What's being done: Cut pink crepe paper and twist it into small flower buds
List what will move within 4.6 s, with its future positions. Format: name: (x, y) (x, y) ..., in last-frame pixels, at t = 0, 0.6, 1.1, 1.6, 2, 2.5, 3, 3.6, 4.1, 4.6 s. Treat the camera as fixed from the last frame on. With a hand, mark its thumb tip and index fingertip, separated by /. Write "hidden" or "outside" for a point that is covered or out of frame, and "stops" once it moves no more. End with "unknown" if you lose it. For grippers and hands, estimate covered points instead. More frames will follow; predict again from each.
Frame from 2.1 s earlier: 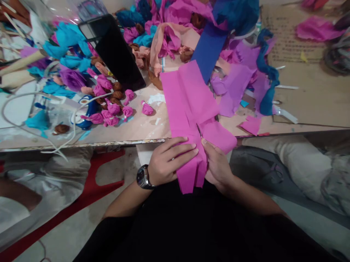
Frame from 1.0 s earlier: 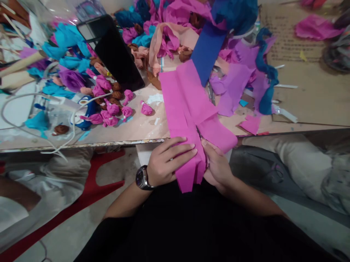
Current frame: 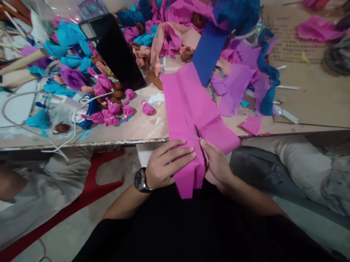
pink crepe paper sheet: (192, 124) (193, 124) (193, 124) (193, 124) (192, 123) (192, 117) (192, 115) (192, 117) stops
left hand: (190, 168)/(198, 156) (191, 170)/(200, 159) (191, 170)/(200, 158) (192, 172)/(199, 160) (191, 170)/(198, 158) (184, 144)/(192, 128) (191, 160)/(199, 137) (185, 154)/(197, 144) (187, 158)/(198, 148) (187, 159)/(198, 149)

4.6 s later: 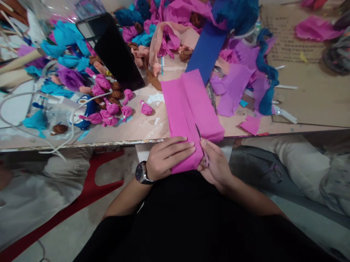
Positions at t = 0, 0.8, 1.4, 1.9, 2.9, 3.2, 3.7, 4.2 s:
left hand: (186, 159)/(197, 149) (185, 164)/(199, 157) (182, 146)/(195, 134) (184, 146)/(199, 138) (182, 143)/(197, 135) (184, 145)/(198, 136) (183, 143)/(196, 135) (183, 147)/(197, 138)

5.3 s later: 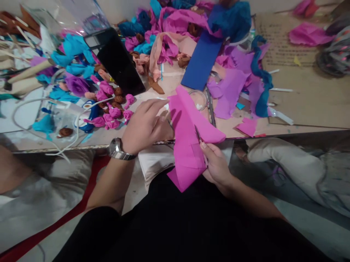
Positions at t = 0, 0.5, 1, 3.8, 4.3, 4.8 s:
pink crepe paper sheet: (190, 135) (194, 128) (197, 128) hidden hidden (187, 118)
small pink-handled scissors: (201, 143) (205, 137) (205, 136) (208, 126) stops
left hand: (165, 118)/(172, 101) (184, 95)/(189, 77) (184, 79)/(183, 67) unknown
right hand: (200, 142)/(197, 145) (206, 142)/(204, 149) (209, 141)/(214, 155) (209, 130)/(202, 135) (211, 128)/(205, 136) (210, 127)/(206, 138)

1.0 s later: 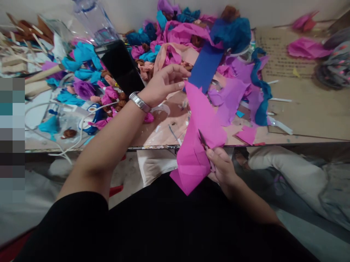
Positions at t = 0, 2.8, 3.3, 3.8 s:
pink crepe paper sheet: (197, 135) hidden hidden (187, 125)
small pink-handled scissors: (205, 144) (208, 134) stops
right hand: (208, 150)/(212, 163) (208, 138)/(202, 142) (210, 136)/(205, 143) (209, 136)/(205, 146)

